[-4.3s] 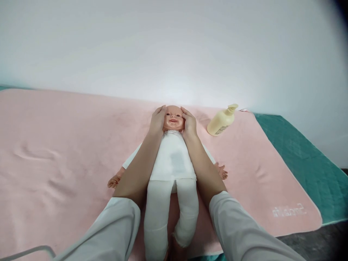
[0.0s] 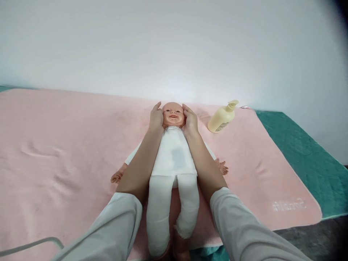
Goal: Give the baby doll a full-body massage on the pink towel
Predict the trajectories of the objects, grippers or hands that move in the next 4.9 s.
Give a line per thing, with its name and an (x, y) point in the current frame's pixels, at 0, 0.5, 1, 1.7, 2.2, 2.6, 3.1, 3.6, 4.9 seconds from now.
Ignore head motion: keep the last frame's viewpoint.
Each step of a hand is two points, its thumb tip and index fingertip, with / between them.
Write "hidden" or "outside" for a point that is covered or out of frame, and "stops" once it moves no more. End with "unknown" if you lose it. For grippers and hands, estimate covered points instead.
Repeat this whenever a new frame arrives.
baby doll in white outfit: (174, 164) (173, 159) (172, 156) (172, 161) stops

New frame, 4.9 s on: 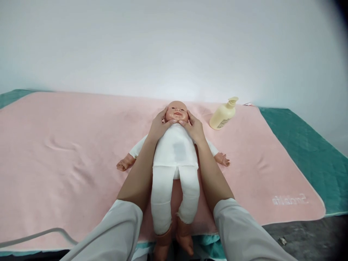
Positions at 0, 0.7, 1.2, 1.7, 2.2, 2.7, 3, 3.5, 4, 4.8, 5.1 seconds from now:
left hand: (176, 120)/(168, 107) (175, 120)/(168, 107) (172, 117)/(168, 106) (171, 116)/(168, 107) (176, 120)/(168, 107) (175, 120)/(169, 107) (173, 118)/(168, 107) (170, 114)/(168, 106) (176, 120)/(167, 107) (174, 120)/(167, 107) (172, 117)/(168, 107)
right hand: (179, 120)/(187, 110) (180, 119)/(187, 110) (183, 118)/(187, 110) (186, 117)/(188, 110) (177, 120)/(187, 110) (178, 120)/(187, 110) (181, 118)/(187, 110) (185, 117)/(188, 109) (179, 119)/(187, 110) (181, 118)/(187, 110) (183, 118)/(187, 109)

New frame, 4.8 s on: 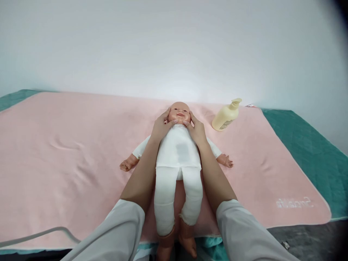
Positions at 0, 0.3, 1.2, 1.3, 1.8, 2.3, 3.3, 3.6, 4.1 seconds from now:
left hand: (177, 120)/(170, 108) (175, 118)/(171, 107) (180, 123)/(169, 108) (181, 123)/(169, 108) (178, 120)/(169, 108) (175, 118)/(170, 108) (175, 117)/(170, 107) (174, 114)/(169, 107) (165, 98)/(172, 105)
right hand: (184, 119)/(190, 111) (186, 119)/(190, 110) (181, 120)/(190, 111) (180, 120)/(190, 111) (181, 120)/(190, 111) (185, 119)/(190, 111) (187, 119)/(190, 111) (187, 118)/(190, 111) (213, 108)/(208, 102)

